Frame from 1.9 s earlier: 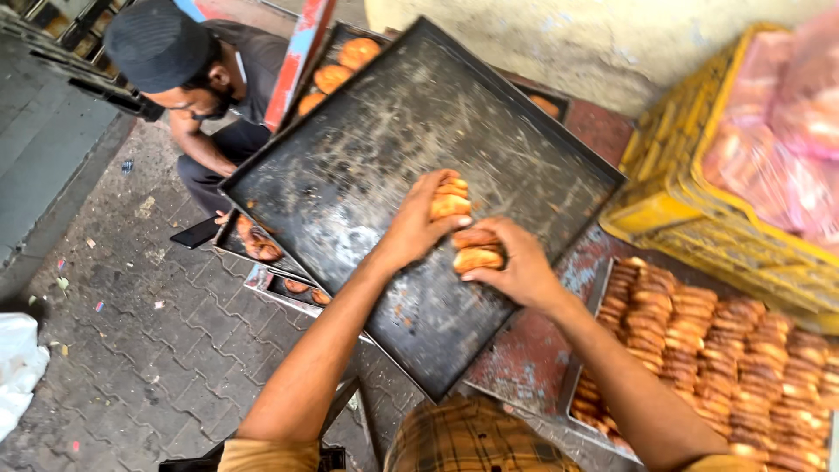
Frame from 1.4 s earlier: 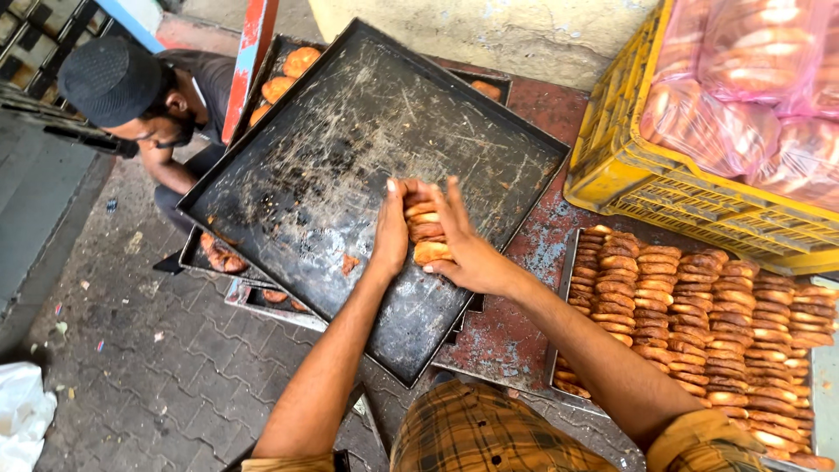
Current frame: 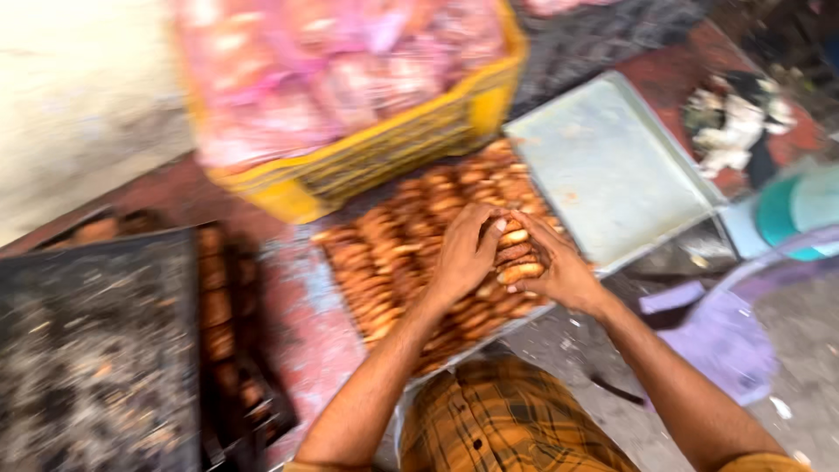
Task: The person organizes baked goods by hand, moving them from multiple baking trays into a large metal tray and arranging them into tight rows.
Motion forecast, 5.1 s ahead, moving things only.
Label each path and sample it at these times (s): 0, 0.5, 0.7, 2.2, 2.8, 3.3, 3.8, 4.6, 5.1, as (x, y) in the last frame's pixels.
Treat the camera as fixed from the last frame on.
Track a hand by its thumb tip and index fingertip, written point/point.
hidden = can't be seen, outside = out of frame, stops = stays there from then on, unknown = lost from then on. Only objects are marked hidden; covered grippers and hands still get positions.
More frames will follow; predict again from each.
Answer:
stack of golden baked biscuits: (515, 252) (541, 200) (542, 200) (542, 209) (534, 219) hidden hidden hidden hidden
scratched empty black baking tray: (85, 361) (85, 361) (85, 361) (85, 361) (85, 361) (85, 361) (99, 449) outside outside
left hand: (498, 224)/(498, 215) (522, 191)/(527, 173) (534, 199)/(530, 170) (557, 230)/(529, 183) (408, 339)/(399, 319) outside outside outside outside
right hand: (511, 287)/(513, 209) (549, 234)/(541, 169) (546, 236)/(539, 169) (552, 242)/(550, 181) (537, 203)/(533, 189) (174, 246)/(186, 214) (181, 276)/(228, 269) outside outside

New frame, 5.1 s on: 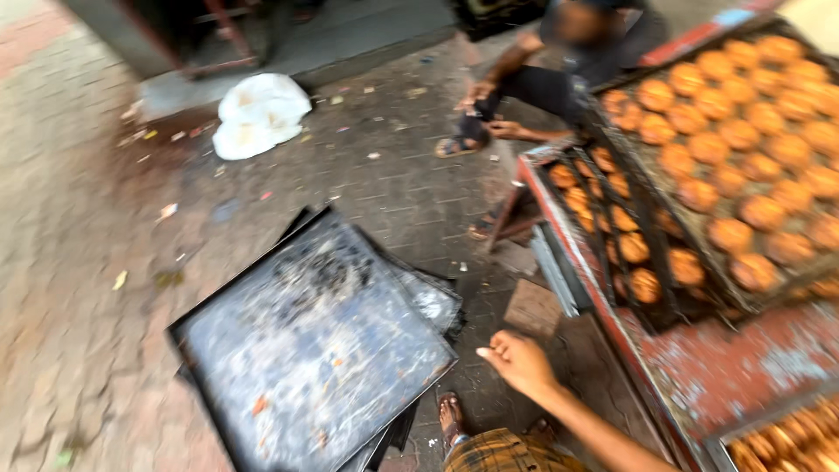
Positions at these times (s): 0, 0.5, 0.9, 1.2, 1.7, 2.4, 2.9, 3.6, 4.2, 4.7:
black baking tray of round biscuits: (734, 151) (734, 151) (727, 153) (698, 181) (687, 191) stops
stack of dark brown biscuits: hidden hidden hidden hidden (580, 186) (606, 185) (613, 190) (659, 225) (682, 223) (670, 247)
left hand: (252, 433)/(233, 437) (539, 299)/(540, 279) (633, 232)/(640, 209) (668, 264)/(661, 243) (580, 191)/(574, 162) (609, 194)/(597, 183) (621, 195)/(615, 170) (668, 229)/(662, 188) (676, 239)/(693, 207) (671, 212)/(639, 198)
right hand: (479, 351)/(494, 350) (700, 309)/(723, 295) (677, 307)/(686, 305) (721, 360)/(720, 351) (704, 295)/(715, 274) (683, 289)/(696, 277) (651, 281)/(657, 233) (757, 309)/(773, 283) (745, 313)/(766, 282) (650, 275)/(695, 236)

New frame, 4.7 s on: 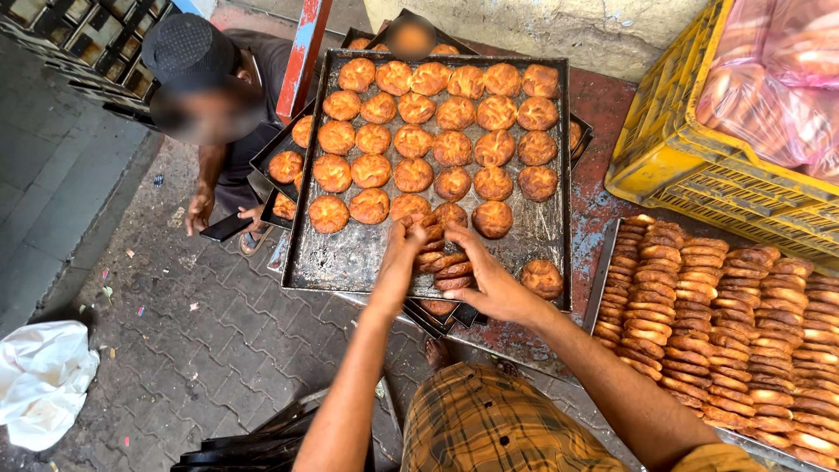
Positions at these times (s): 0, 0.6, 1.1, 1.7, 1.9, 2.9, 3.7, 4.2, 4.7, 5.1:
stack of dark brown biscuits: (443, 256) (445, 265) (732, 359) outside outside outside outside outside outside outside
left hand: (418, 231)/(398, 222) (405, 229)/(427, 230) (754, 306)/(742, 306) outside outside outside outside outside outside outside
right hand: (445, 296)/(449, 236) (445, 309)/(454, 226) (698, 394)/(767, 321) outside outside outside outside outside/(834, 471) outside outside/(833, 471)

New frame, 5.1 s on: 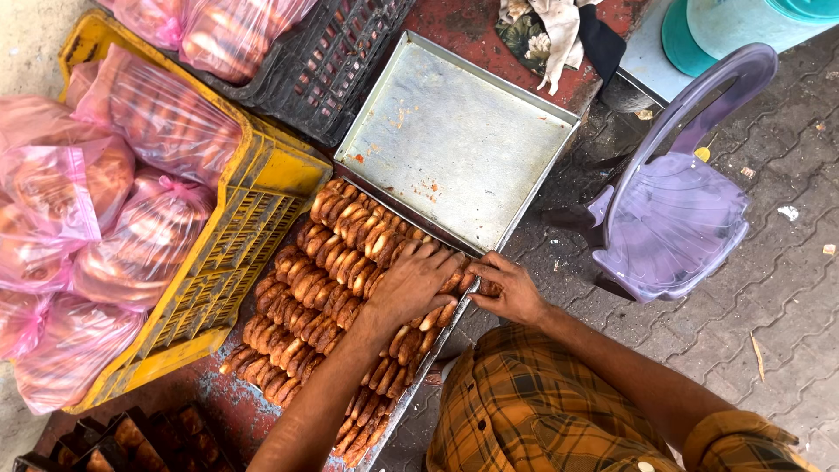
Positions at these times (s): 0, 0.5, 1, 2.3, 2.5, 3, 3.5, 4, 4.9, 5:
single dark brown biscuit: (488, 286) (486, 294) (486, 295) (486, 295) (485, 295) (504, 276) (482, 259) (482, 260) (400, 264) (346, 335)
left hand: (455, 303)/(458, 255) (453, 308)/(445, 266) (467, 283)/(461, 259) (456, 290)/(466, 267) (456, 286)/(462, 274) (403, 268)/(405, 252) (412, 257)/(413, 252) (440, 268)/(420, 254) (378, 384)/(372, 371) (368, 416)/(357, 402)
right hand: (472, 296)/(468, 266) (470, 308)/(467, 272) (470, 311)/(467, 275) (471, 311)/(470, 269) (472, 310)/(471, 268) (481, 288)/(476, 263) (466, 276)/(457, 252) (471, 279)/(464, 260) (428, 254)/(408, 224) (381, 314)/(358, 284)

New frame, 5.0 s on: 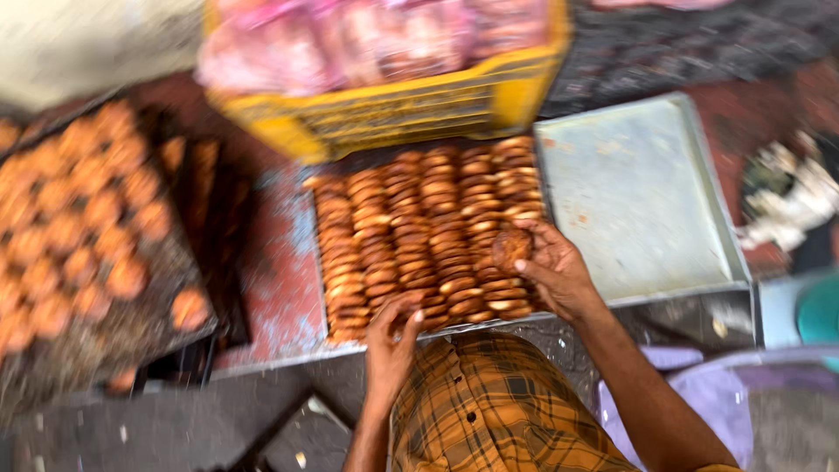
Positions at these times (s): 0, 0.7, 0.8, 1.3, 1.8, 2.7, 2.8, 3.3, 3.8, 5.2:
single dark brown biscuit: (511, 249) (309, 315) (325, 290) (305, 205) (295, 184) (294, 193) (294, 193) (273, 195) (273, 195) hidden
left hand: (421, 314)/(420, 296) (317, 310)/(330, 304) (310, 299)/(324, 292) (323, 204)/(318, 187) (322, 200)/(325, 192) (321, 202)/(320, 183) (322, 202)/(319, 182) (312, 202)/(316, 184) (299, 253)/(301, 237) (55, 369)/(63, 357)
right hand: (516, 262)/(518, 226) (349, 308)/(333, 299) (355, 287)/(348, 281) (356, 205)/(352, 190) (340, 188)/(336, 175) (338, 185)/(331, 177) (341, 184)/(333, 178) (346, 190)/(350, 169) (417, 216)/(419, 207) (107, 260)/(104, 234)

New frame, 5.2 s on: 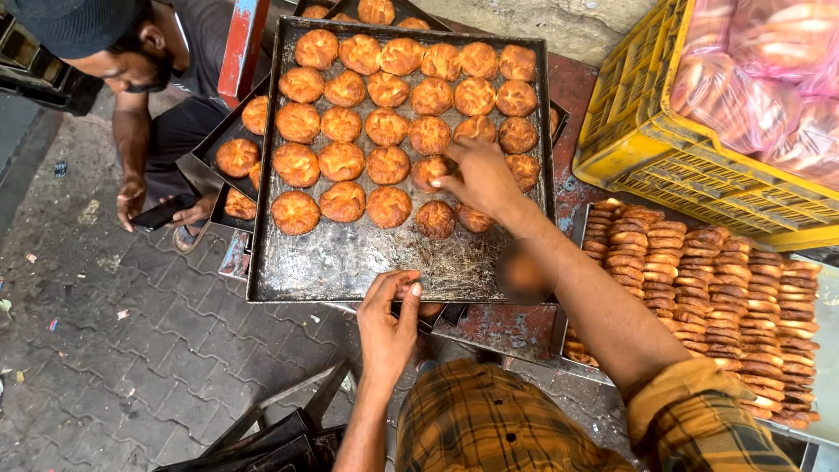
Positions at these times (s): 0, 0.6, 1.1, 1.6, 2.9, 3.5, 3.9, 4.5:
round golden-brown biscuit: (429, 135) (438, 131) (612, 244) (627, 346) (610, 354) (613, 352) (613, 356) (628, 353)
left hand: (417, 284)/(415, 272) (419, 285)/(417, 273) (533, 328)/(534, 314) (594, 346)/(592, 339) (616, 389)/(600, 336) (608, 384)/(594, 333) (612, 382)/(605, 342) (617, 384)/(608, 332)
right hand: (441, 185)/(445, 158) (430, 147)/(438, 123) (622, 259)/(622, 234) (652, 366)/(651, 346) (631, 376)/(625, 351) (654, 370)/(651, 346) (623, 375)/(623, 356) (649, 344)/(650, 321)

